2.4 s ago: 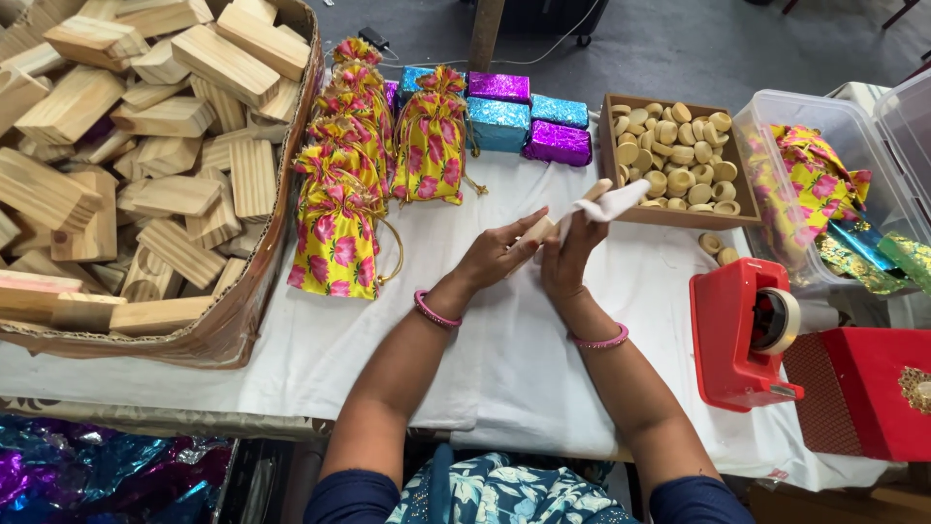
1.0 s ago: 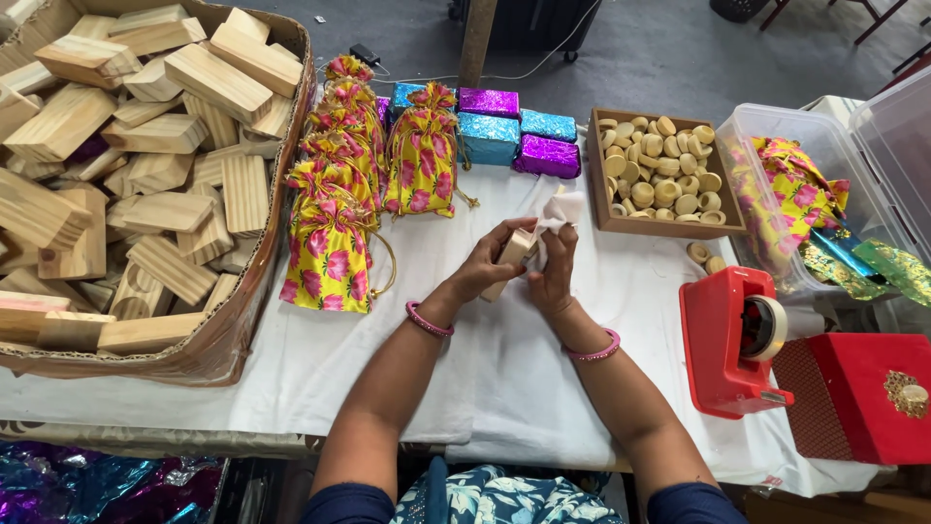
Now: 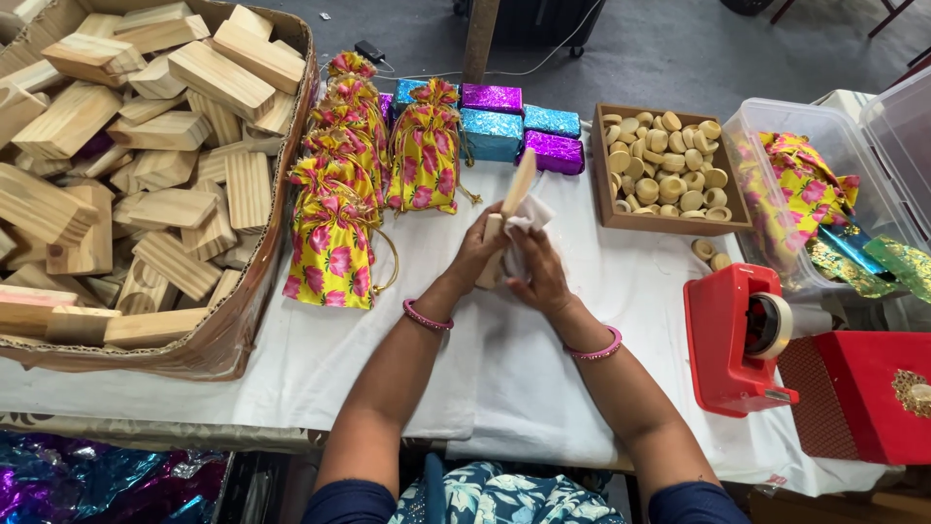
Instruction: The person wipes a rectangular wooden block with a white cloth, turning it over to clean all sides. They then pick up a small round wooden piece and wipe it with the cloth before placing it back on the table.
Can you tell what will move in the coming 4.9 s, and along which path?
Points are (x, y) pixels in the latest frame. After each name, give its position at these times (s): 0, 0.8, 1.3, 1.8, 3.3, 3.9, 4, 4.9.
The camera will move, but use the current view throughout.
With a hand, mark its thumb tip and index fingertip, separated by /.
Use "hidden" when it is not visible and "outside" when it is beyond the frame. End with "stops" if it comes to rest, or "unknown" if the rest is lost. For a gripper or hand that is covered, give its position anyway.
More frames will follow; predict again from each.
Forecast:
wooden block box with swivel lid: (503, 218) (519, 212) (510, 272) (533, 234) (479, 198) (506, 205) (501, 205) (504, 213)
white cloth: (527, 226) (542, 225) (565, 215) (604, 209) (497, 237) (528, 222) (522, 222) (535, 225)
left hand: (511, 232)/(511, 203) (505, 224)/(515, 202) (516, 232)/(536, 240) (521, 239)/(536, 249) (459, 205)/(487, 202) (498, 219)/(504, 213) stops
right hand: (513, 274)/(520, 223) (531, 245)/(533, 228) (520, 248)/(536, 211) (555, 233)/(599, 207) (501, 273)/(491, 254) (510, 242)/(513, 222) (512, 242)/(514, 221) (522, 231)/(527, 219)

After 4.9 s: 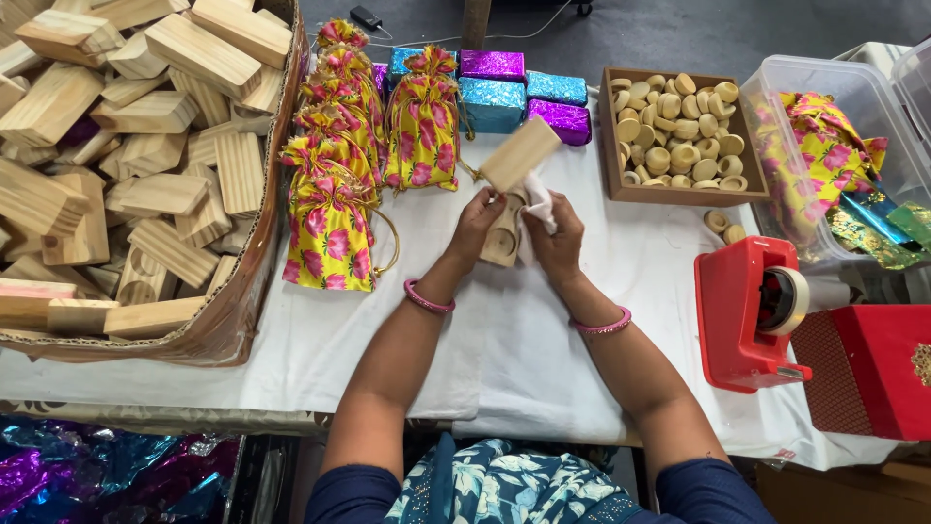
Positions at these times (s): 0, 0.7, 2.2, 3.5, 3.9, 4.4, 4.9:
wooden block box with swivel lid: (508, 189) (513, 185) (517, 186) (495, 176) (489, 176) (493, 176) (498, 172)
white cloth: (540, 202) (531, 217) (529, 206) (524, 262) (504, 230) stops
left hand: (501, 199)/(510, 192) (505, 199)/(517, 196) (504, 198)/(507, 179) (481, 187)/(487, 172) (480, 189)/(471, 165) (483, 187)/(479, 164) (486, 193)/(488, 169)
right hand: (526, 209)/(532, 195) (540, 207)/(531, 181) (514, 220)/(515, 198) (534, 237)/(519, 239) (511, 239)/(517, 221) (503, 240)/(500, 215) (508, 235)/(511, 217)

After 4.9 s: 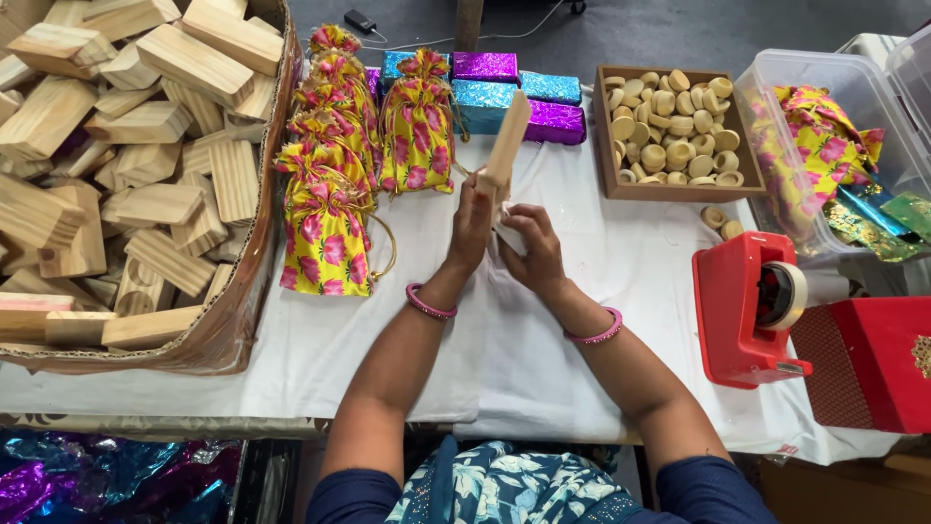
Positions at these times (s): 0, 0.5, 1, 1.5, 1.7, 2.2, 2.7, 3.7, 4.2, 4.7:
wooden block box with swivel lid: (496, 172) (493, 172) (492, 168) (496, 167) (504, 173) (511, 181) (488, 172) (507, 193) (506, 183) (515, 193)
white cloth: (506, 230) (499, 225) (495, 215) (508, 223) (513, 212) (525, 228) (493, 223) (529, 212) (527, 205) (539, 210)
left hand: (484, 193)/(486, 169) (476, 187)/(485, 167) (473, 184)/(492, 172) (474, 183)/(495, 176) (479, 187)/(496, 182) (500, 194)/(502, 178) (475, 185)/(480, 169) (482, 187)/(505, 197) (500, 195)/(506, 178) (520, 220)/(529, 202)
right hand: (507, 234)/(510, 216) (500, 242)/(495, 221) (500, 241)/(497, 230) (510, 233)/(510, 219) (520, 228)/(511, 209) (530, 222)/(522, 212) (497, 245)/(488, 232) (533, 221)/(530, 196) (526, 218)/(526, 193) (539, 212)/(543, 181)

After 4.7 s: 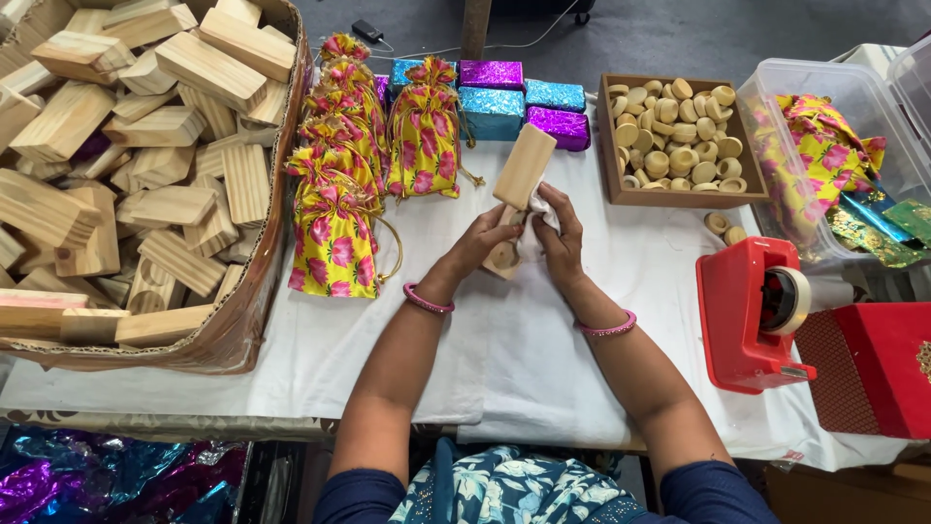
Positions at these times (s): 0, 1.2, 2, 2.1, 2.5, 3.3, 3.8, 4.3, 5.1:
wooden block box with swivel lid: (514, 199) (506, 210) (484, 194) (473, 190) (460, 185) (491, 189) (500, 196) (503, 194) (510, 197)
white cloth: (537, 215) (532, 226) (514, 214) (508, 214) (495, 229) (515, 225) (517, 213) (524, 208) (540, 198)
left hand: (518, 226)/(528, 208) (512, 221)/(527, 220) (482, 195)/(501, 185) (470, 192)/(489, 183) (456, 189)/(469, 177) (500, 203)/(488, 182) (502, 208)/(503, 183) (503, 210)/(509, 192) (508, 211)/(507, 195)
right hand: (537, 217)/(540, 187) (546, 215)/(529, 204) (516, 225)/(518, 191) (500, 241)/(508, 198) (505, 251)/(496, 227) (513, 232)/(519, 215) (507, 228)/(510, 205) (521, 229)/(510, 209) (524, 231)/(520, 204)

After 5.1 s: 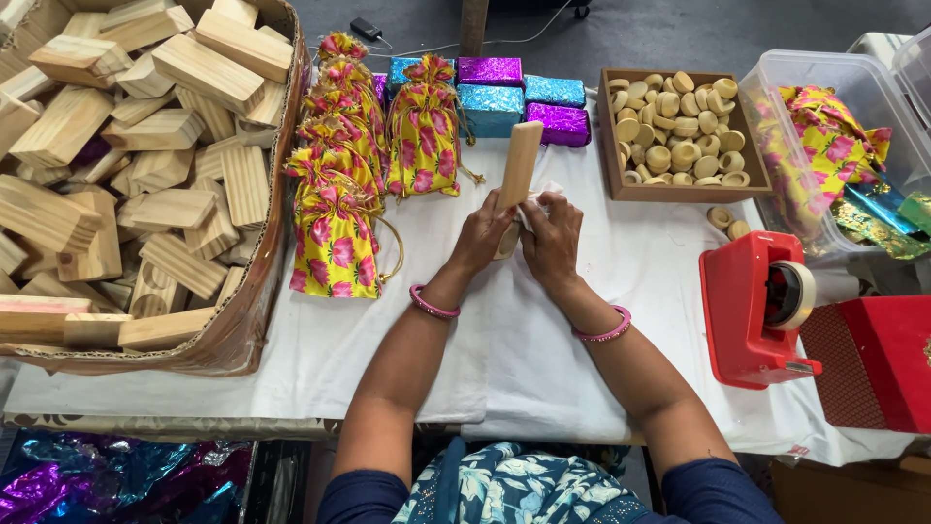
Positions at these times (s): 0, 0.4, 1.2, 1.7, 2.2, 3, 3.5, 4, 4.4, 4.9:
wooden block box with swivel lid: (514, 192) (514, 192) (517, 193) (519, 195) (495, 176) (515, 191) (513, 190) (465, 174) (492, 182) (516, 202)
white cloth: (544, 194) (546, 190) (534, 218) (530, 221) (502, 232) (524, 233) (511, 222) (498, 237) (520, 212) (539, 201)
left hand: (511, 207)/(510, 190) (512, 206)/(513, 191) (513, 209)/(514, 191) (508, 207)/(515, 184) (483, 192)/(488, 172) (507, 202)/(510, 179) (492, 196)/(508, 175) (457, 181)/(467, 167) (481, 188)/(494, 181) (501, 205)/(519, 211)
right hand: (528, 227)/(524, 200) (532, 217)/(520, 213) (537, 219)/(532, 211) (528, 222)/(526, 210) (501, 244)/(500, 225) (522, 225)/(519, 212) (512, 234)/(514, 216) (493, 263)/(492, 244) (527, 226)/(528, 204) (533, 218)/(538, 191)

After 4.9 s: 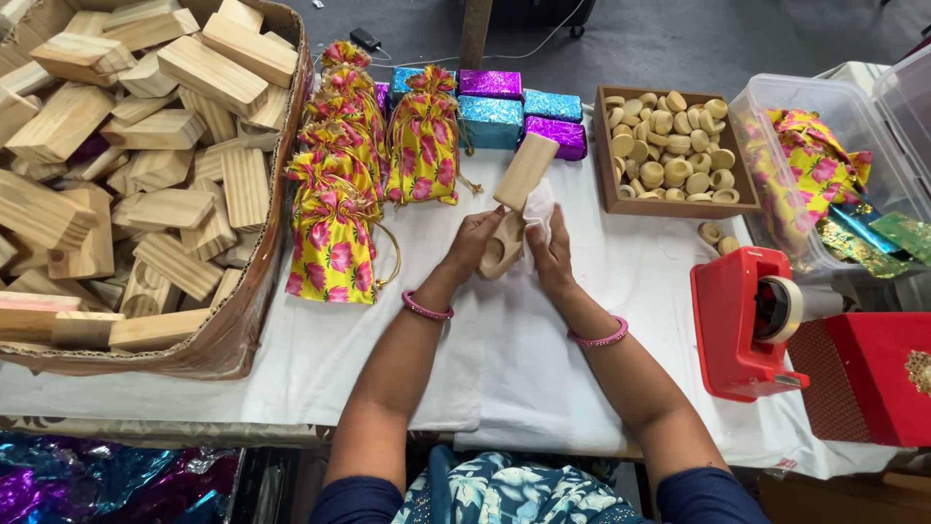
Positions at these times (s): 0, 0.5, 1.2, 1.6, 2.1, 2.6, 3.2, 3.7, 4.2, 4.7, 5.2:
wooden block box with swivel lid: (514, 208) (516, 211) (525, 203) (514, 193) (562, 187) (529, 233) (517, 209) (485, 187) (496, 196) (501, 194) (506, 200)
white cloth: (538, 208) (546, 213) (550, 211) (499, 233) (528, 203) (556, 206) (529, 209) (487, 242) (509, 240) (510, 226) (516, 220)
left hand: (499, 211)/(516, 217) (522, 225)/(513, 219) (521, 237)/(525, 206) (498, 212)/(524, 205) (497, 206)/(521, 210) (518, 219)/(533, 222) (494, 201)/(521, 194) (446, 190)/(482, 180) (487, 207)/(495, 198) (494, 201)/(486, 170) (501, 210)/(487, 177)
right hand: (532, 224)/(537, 198) (539, 223)/(540, 211) (533, 227)/(539, 211) (495, 269)/(480, 248) (516, 241)/(513, 211) (544, 217)/(550, 205) (522, 232)/(521, 220) (489, 268)/(480, 261) (520, 244)/(520, 234) (523, 243)/(519, 231) (514, 249)/(508, 235)

